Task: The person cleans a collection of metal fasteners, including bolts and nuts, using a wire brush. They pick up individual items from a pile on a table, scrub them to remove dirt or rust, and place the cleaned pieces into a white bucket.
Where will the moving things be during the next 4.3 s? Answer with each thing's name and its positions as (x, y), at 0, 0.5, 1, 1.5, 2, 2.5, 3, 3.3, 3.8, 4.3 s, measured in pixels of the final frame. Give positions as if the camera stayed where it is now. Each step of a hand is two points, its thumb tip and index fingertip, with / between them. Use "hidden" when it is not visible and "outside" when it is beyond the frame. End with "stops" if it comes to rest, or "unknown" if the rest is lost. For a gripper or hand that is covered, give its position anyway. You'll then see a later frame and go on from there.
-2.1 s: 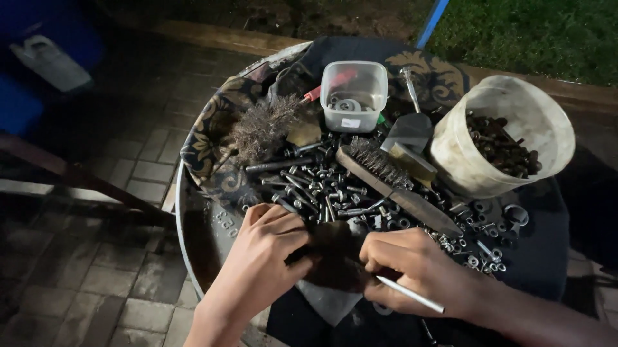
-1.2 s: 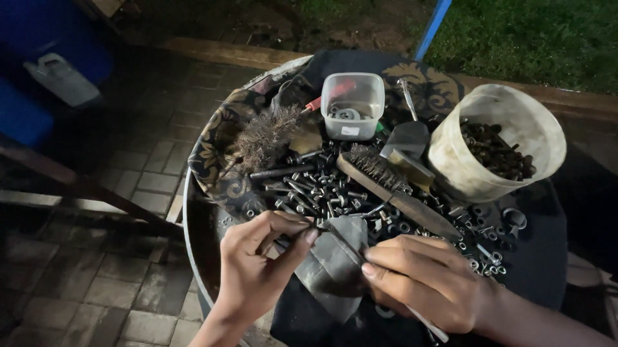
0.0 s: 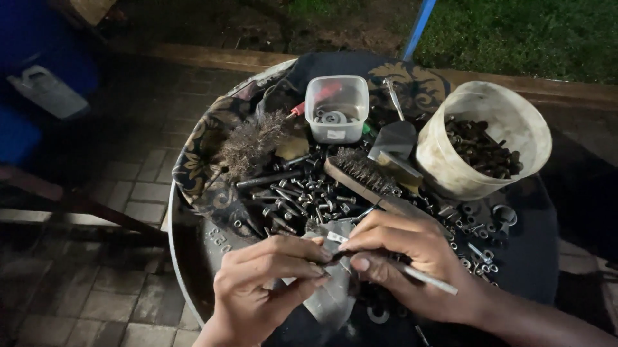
small metal-handled wire brush: (391, 263) (400, 249) (441, 239) (449, 269) (415, 271) (405, 273) (413, 272) (414, 275) (414, 262) (410, 277)
small steel bolt: (331, 258) (351, 247) (380, 232) (359, 218) (347, 211) (337, 218) (341, 214) (347, 222) stops
left hand: (329, 279)/(322, 274) (345, 262)/(342, 253) (371, 240)/(373, 235) (349, 220)/(351, 227) (342, 218)/(333, 224) (338, 225)/(323, 225) (324, 223)/(312, 223) (341, 232)/(330, 237) (333, 233)/(315, 238) (345, 227)/(327, 234)
right hand: (354, 264)/(340, 254) (360, 255)/(351, 242) (395, 235)/(384, 223) (420, 262)/(419, 242) (397, 279)/(422, 282) (386, 289)/(393, 273) (385, 262)/(406, 270) (387, 275)/(411, 279) (386, 255)/(393, 251) (378, 267)/(418, 281)

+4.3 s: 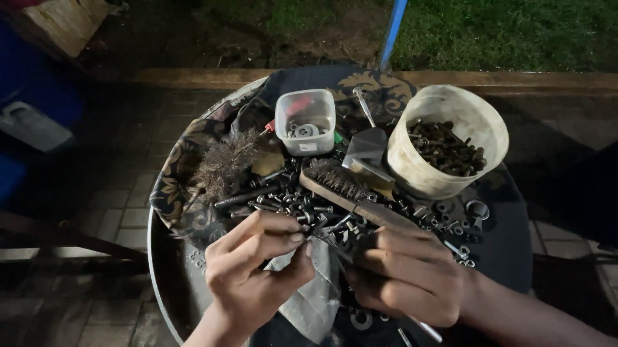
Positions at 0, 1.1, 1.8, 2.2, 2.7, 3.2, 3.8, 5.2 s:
small metal-handled wire brush: (377, 283) (394, 296) (401, 282) (406, 290) (412, 298) (418, 303) (414, 299) (387, 288)
small steel bolt: (311, 233) (312, 239) (309, 246) (308, 247) (326, 245) (319, 235) (318, 232) (317, 241)
left hand: (312, 239)/(294, 248) (309, 246)/(299, 247) (299, 256)/(293, 252) (302, 258)/(293, 254) (324, 257)/(315, 251) (320, 249)/(310, 248) (318, 238)/(309, 252) (321, 250)/(308, 252)
right hand: (346, 276)/(385, 286) (370, 321)/(373, 287) (374, 295)/(388, 275) (381, 304)/(394, 297) (381, 311)/(378, 280) (381, 314)/(380, 282) (383, 298)/(385, 280) (356, 289)/(397, 282)

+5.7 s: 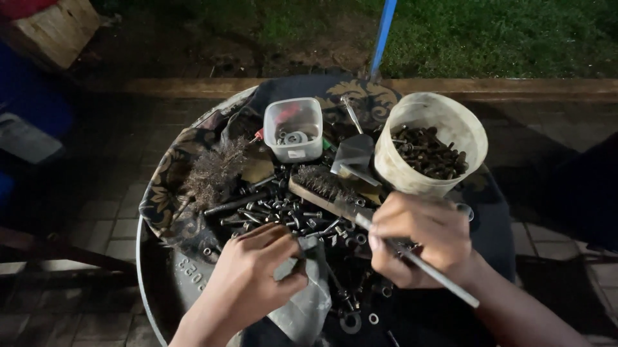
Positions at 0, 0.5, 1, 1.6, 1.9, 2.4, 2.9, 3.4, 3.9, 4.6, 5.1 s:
small metal-handled wire brush: (410, 256) (427, 212) (545, 141) (534, 151) (469, 199) (372, 257) (369, 251) (380, 261) (367, 252) (378, 243) (371, 261)
steel nut: hidden hidden hidden (414, 159) (353, 191) (311, 207) (299, 217) (300, 232) (312, 239) (318, 228) (317, 210)
left hand: (299, 266)/(287, 264) (310, 264)/(297, 257) (400, 138)/(426, 135) (408, 163)/(417, 158) (352, 199)/(357, 182) (313, 215)/(303, 200) (296, 222)/(299, 209) (302, 234)/(307, 217) (312, 248)/(318, 229) (320, 242)/(310, 222) (320, 217)/(317, 204)
right hand: (371, 234)/(372, 238) (381, 194)/(384, 183) (525, 110)/(493, 132) (495, 122)/(484, 128) (423, 185)/(424, 181) (341, 261)/(382, 253) (346, 244)/(365, 255) (364, 267)/(383, 265) (359, 246)/(376, 261) (389, 251)/(418, 210) (353, 260)/(380, 274)

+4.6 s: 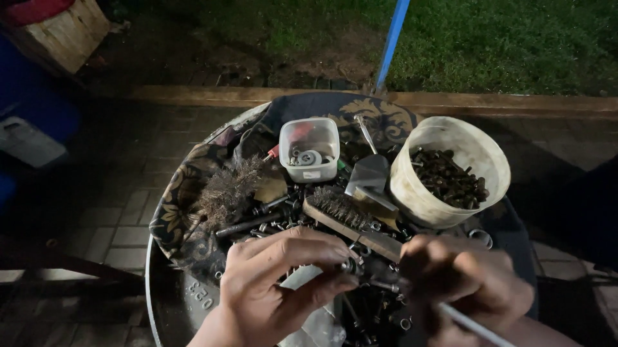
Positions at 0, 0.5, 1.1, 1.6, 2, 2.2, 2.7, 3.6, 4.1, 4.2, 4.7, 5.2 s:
small metal-handled wire brush: (435, 304) (427, 315) (423, 314) (432, 272) (381, 277) (370, 301) stops
steel nut: (349, 266) (345, 245) (333, 238) (323, 216) (325, 213) (328, 216) (353, 251) (368, 273) (375, 271) (377, 273) (379, 273) (383, 273)
small dark piece of sandpaper: hidden hidden hidden hidden hidden hidden (367, 246) (382, 267) (391, 261) (395, 262) (395, 264) (401, 262)
left hand: (351, 281)/(340, 259) (349, 253)/(345, 238) (353, 249)/(332, 239) (327, 224)/(324, 211) (331, 225)/(321, 207) (328, 232)/(332, 201) (364, 270)/(369, 245) (369, 284)/(368, 267) (366, 269)/(374, 265) (369, 268)/(380, 266) (369, 272)/(380, 269) (378, 275)/(384, 268)
right hand: (425, 294)/(461, 256) (385, 301)/(412, 315) (373, 303)/(405, 312) (380, 257)/(404, 242) (360, 252)/(340, 241) (359, 273)/(364, 262) (361, 259)/(348, 250) (386, 285)/(390, 270) (405, 264)/(401, 260) (409, 267)/(408, 271) (385, 273)/(416, 277) (401, 263)/(421, 269)

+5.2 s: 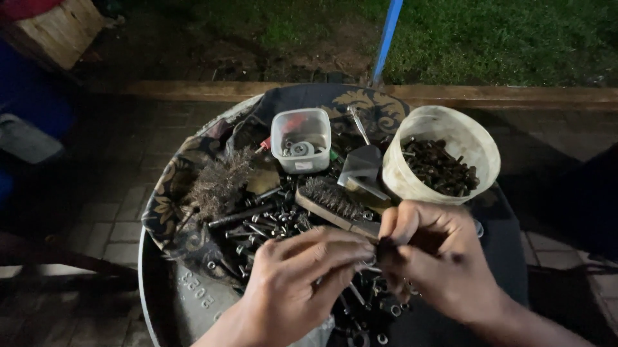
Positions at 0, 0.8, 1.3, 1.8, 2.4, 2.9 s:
steel nut: (369, 259) (379, 268) (365, 277) (352, 256) stops
small dark piece of sandpaper: (386, 248) (388, 212) (385, 236) (379, 246) (378, 252) (373, 250)
left hand: (364, 261)/(370, 254) (365, 270)/(379, 264) (357, 276)/(364, 270) (350, 266)/(347, 247) (352, 260)/(357, 246) (341, 253)/(350, 244)
right hand: (386, 248)/(406, 255) (390, 214)/(401, 215) (379, 259)/(395, 250) (375, 263)/(397, 250) (367, 279)/(397, 266) (372, 268)/(371, 259)

